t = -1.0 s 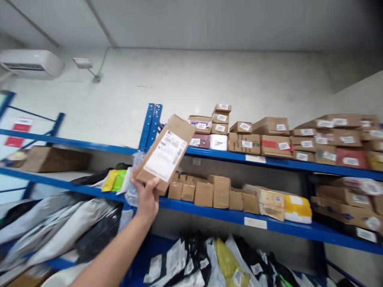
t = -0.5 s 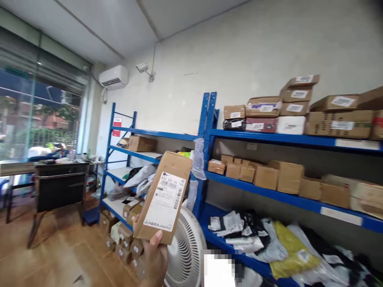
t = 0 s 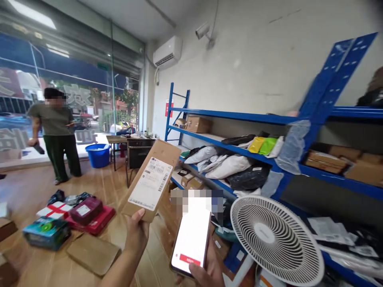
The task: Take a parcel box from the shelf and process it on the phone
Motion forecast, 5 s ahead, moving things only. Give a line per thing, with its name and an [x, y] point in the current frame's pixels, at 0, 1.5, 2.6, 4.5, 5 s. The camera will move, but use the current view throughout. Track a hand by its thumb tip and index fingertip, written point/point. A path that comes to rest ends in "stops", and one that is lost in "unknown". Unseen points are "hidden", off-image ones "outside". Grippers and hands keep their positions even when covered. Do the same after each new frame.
brown cardboard parcel with white label: [151, 180] [90, 154] hidden hidden [93, 114]
smartphone: [192, 234] [114, 160] [139, 140] [121, 138] [120, 137]
left hand: [144, 207]/[133, 193] [84, 164]/[77, 164] unknown
right hand: [192, 264]/[201, 224] [110, 158]/[119, 162] [138, 139]/[141, 140] [122, 134]/[121, 136] [123, 135]/[120, 135]

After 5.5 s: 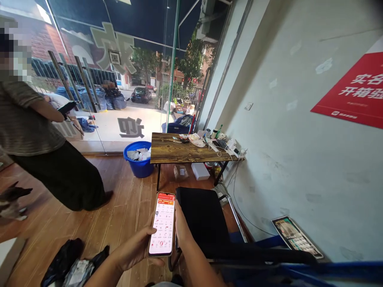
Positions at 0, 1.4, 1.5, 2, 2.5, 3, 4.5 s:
smartphone: [163, 224] [169, 234] stops
left hand: [158, 230]/[164, 212] [155, 269]/[158, 212] [154, 269]/[155, 213] [154, 269]/[156, 213] [163, 254]/[163, 214] [162, 271]/[162, 213] [158, 247]/[165, 210]
right hand: [175, 198]/[162, 207] [174, 250]/[170, 220] [173, 252]/[170, 219] [173, 250]/[170, 220] [171, 250]/[170, 224] [177, 234]/[171, 219] [193, 254]/[182, 220]

